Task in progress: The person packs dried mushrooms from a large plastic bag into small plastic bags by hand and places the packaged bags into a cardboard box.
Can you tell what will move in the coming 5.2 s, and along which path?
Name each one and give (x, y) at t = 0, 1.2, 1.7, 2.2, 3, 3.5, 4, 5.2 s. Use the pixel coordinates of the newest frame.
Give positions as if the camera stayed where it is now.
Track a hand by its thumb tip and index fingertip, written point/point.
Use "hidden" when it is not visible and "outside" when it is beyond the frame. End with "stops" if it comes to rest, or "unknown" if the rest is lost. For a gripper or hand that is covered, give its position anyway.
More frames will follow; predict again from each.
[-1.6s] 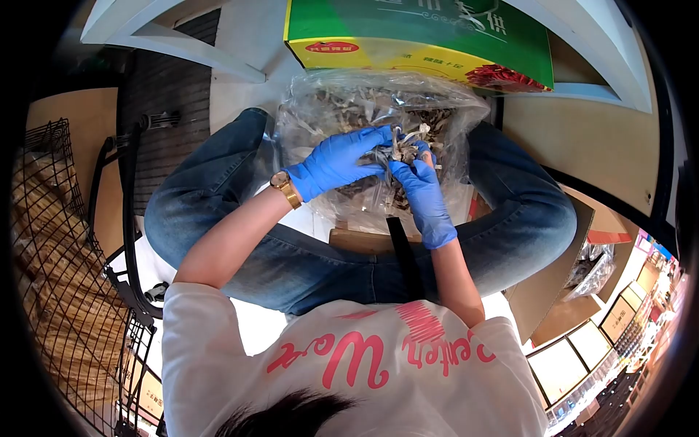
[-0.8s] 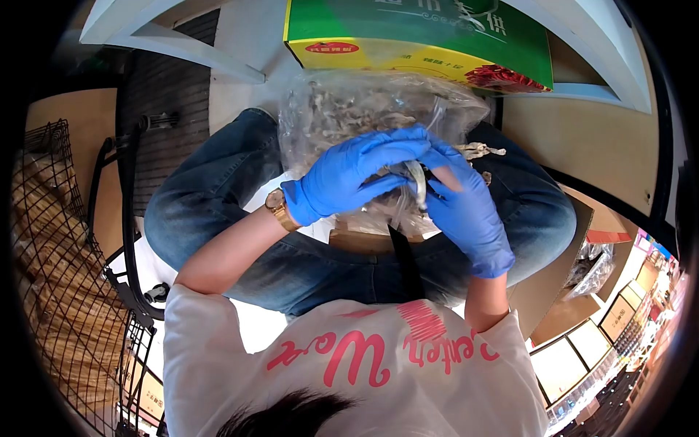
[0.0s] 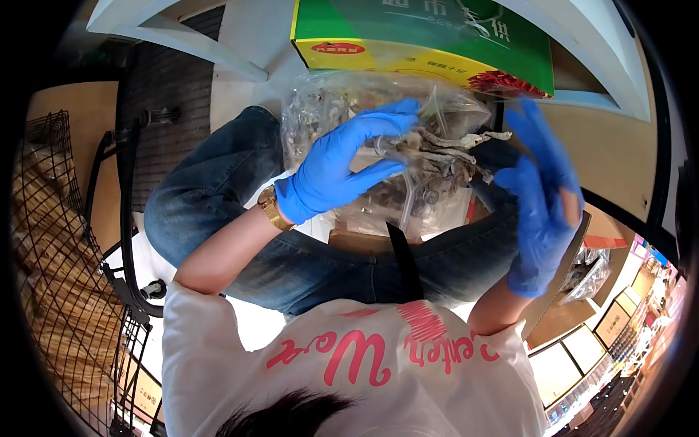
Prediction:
small clear zip bag: hidden (436, 151) (472, 158) (467, 163) (436, 172) (388, 188) (393, 170) (331, 145)
right hand: (526, 159)/(533, 114) (474, 153)/(474, 137) (511, 174)/(509, 153) (500, 182)/(497, 166) (451, 185)/(449, 184) (412, 191)/(413, 187) (464, 178)/(460, 176) (390, 133)/(393, 116)

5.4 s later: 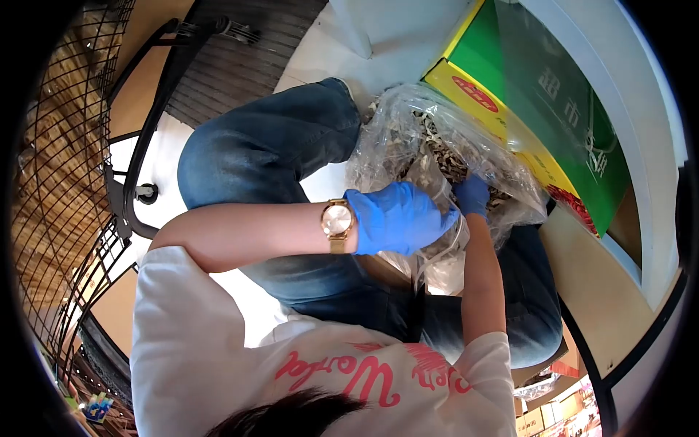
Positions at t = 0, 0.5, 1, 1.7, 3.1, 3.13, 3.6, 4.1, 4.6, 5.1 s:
small clear zip bag: (428, 197) (423, 229) (437, 236) (435, 248) (441, 251) (441, 250) (446, 243) (469, 245) (445, 230) (447, 224)
handful of dried mushrooms: hidden (480, 193) (537, 269) (463, 235) hidden hidden hidden hidden hidden hidden
left hand: (426, 226)/(454, 209) (428, 204)/(453, 196) (423, 216)/(455, 197) (430, 222)/(436, 213) (443, 234)/(442, 208) (444, 234)/(442, 208) (436, 252)/(443, 227) (423, 261)/(436, 258) (400, 213)/(401, 212) (415, 210)/(419, 206)
right hand: (455, 183)/(468, 171) (468, 203)/(482, 189) (527, 265)/(550, 273) (455, 259)/(473, 233) (478, 267)/(493, 244) (479, 264)/(495, 241) (476, 246)/(482, 226) (500, 258)/(511, 239) (443, 202)/(463, 187) (433, 203)/(449, 182)

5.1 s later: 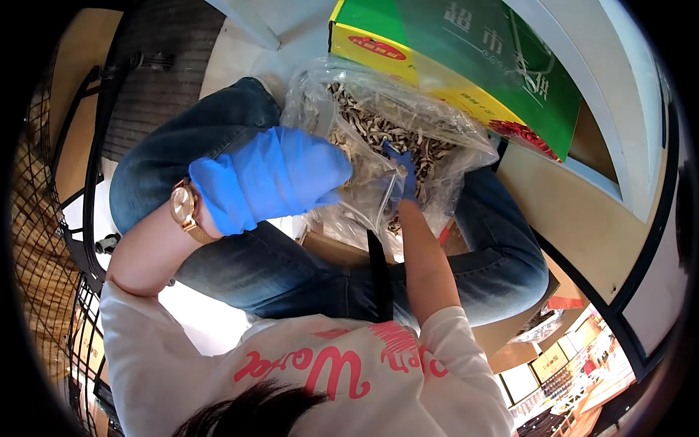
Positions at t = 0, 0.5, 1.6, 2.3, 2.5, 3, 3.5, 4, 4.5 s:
small clear zip bag: (366, 184) (352, 180) (388, 191) (384, 183) (385, 185) (348, 158) (352, 146) (356, 149) (359, 150)
left hand: (326, 179)/(329, 173) (338, 129)/(346, 115) (366, 171)/(404, 136) (353, 155)/(399, 134) (353, 154)/(399, 134) (307, 115)/(355, 94) (316, 109)/(357, 86) (318, 112)/(358, 92) (318, 119)/(357, 97)
right hand: (377, 173)/(387, 147) (377, 174)/(394, 151) (455, 188)/(547, 200) (400, 240)/(390, 221) (422, 185)/(435, 161) (430, 159)/(433, 147) (344, 192)/(350, 171) (367, 191)/(369, 172) (388, 204)/(378, 189)

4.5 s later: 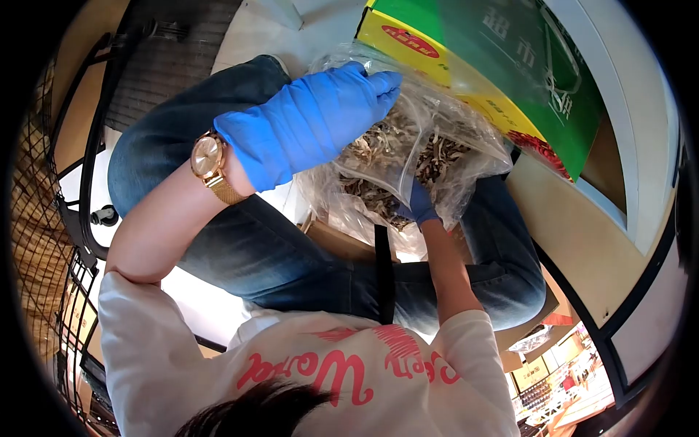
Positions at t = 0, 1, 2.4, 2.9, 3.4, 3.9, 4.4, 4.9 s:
small clear zip bag: (384, 147) (389, 154) (404, 171) (380, 150) (397, 158) (403, 155) (410, 154) (402, 163)
left hand: (345, 109)/(388, 91) (363, 113)/(389, 101) (377, 135)/(416, 123) (336, 118)/(368, 105) (345, 133)/(368, 115) (347, 135)/(373, 117) (358, 137)/(381, 117) (361, 140)/(381, 124)
right hand: (396, 199)/(388, 183) (433, 192)/(437, 168) (438, 210)/(442, 187) (412, 152)/(409, 139) (413, 125)/(430, 112) (411, 121)/(426, 110) (412, 111)/(420, 103) (418, 133)/(424, 120)

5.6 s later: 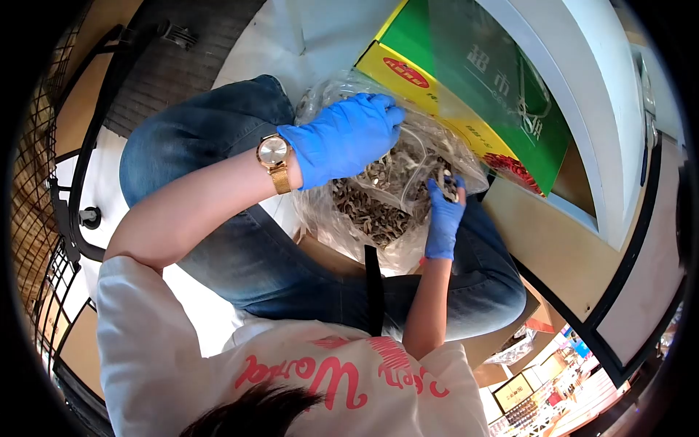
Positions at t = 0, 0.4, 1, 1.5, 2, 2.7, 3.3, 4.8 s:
small clear zip bag: (395, 169) (400, 183) (401, 186) (417, 198) (433, 197) (406, 162) (405, 159) (396, 168)
handful of dried mushrooms: (447, 182) (501, 217) (418, 190) (432, 212) hidden hidden hidden hidden
left hand: (373, 141)/(390, 129) (378, 157)/(401, 149) (382, 163)/(401, 155) (403, 168)/(408, 159) (425, 167)/(425, 162) (373, 136)/(400, 126) (372, 138)/(398, 126) (378, 133)/(385, 128)
right hand: (430, 181)/(445, 173) (484, 227)/(518, 222) (402, 201)/(429, 179) (413, 210)/(443, 175) (424, 202)/(448, 175) (386, 185)/(422, 165) (416, 172)/(428, 154) (417, 185)/(438, 163)

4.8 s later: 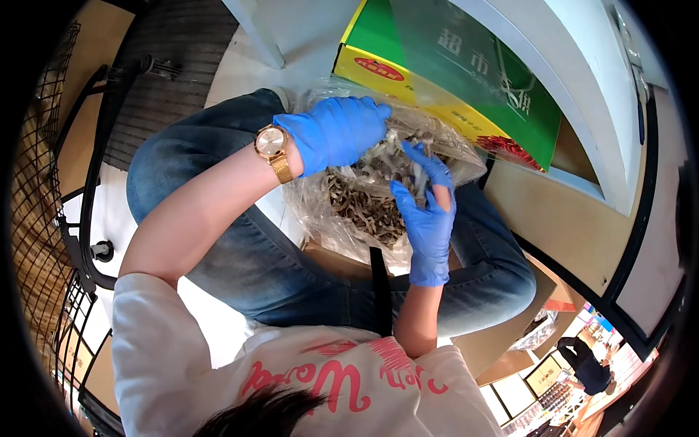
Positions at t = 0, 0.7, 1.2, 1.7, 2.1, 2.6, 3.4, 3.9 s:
small clear zip bag: (380, 164) (382, 168) (385, 168) (424, 188) (439, 177) (428, 177) (441, 194) (448, 180)
left hand: (357, 133)/(364, 127) (360, 142)/(357, 131) (354, 152)/(363, 137) (383, 159)/(388, 159) (403, 148)/(405, 143) (401, 155)/(430, 143) (422, 172)/(407, 160) (413, 173)/(414, 166)
right hand: (400, 177)/(417, 152) (403, 212)/(416, 183) (398, 209)/(399, 192) (463, 225)/(462, 208) (484, 225)/(483, 213) (458, 209)/(468, 204) (482, 208)/(487, 189) (468, 200)/(473, 190)

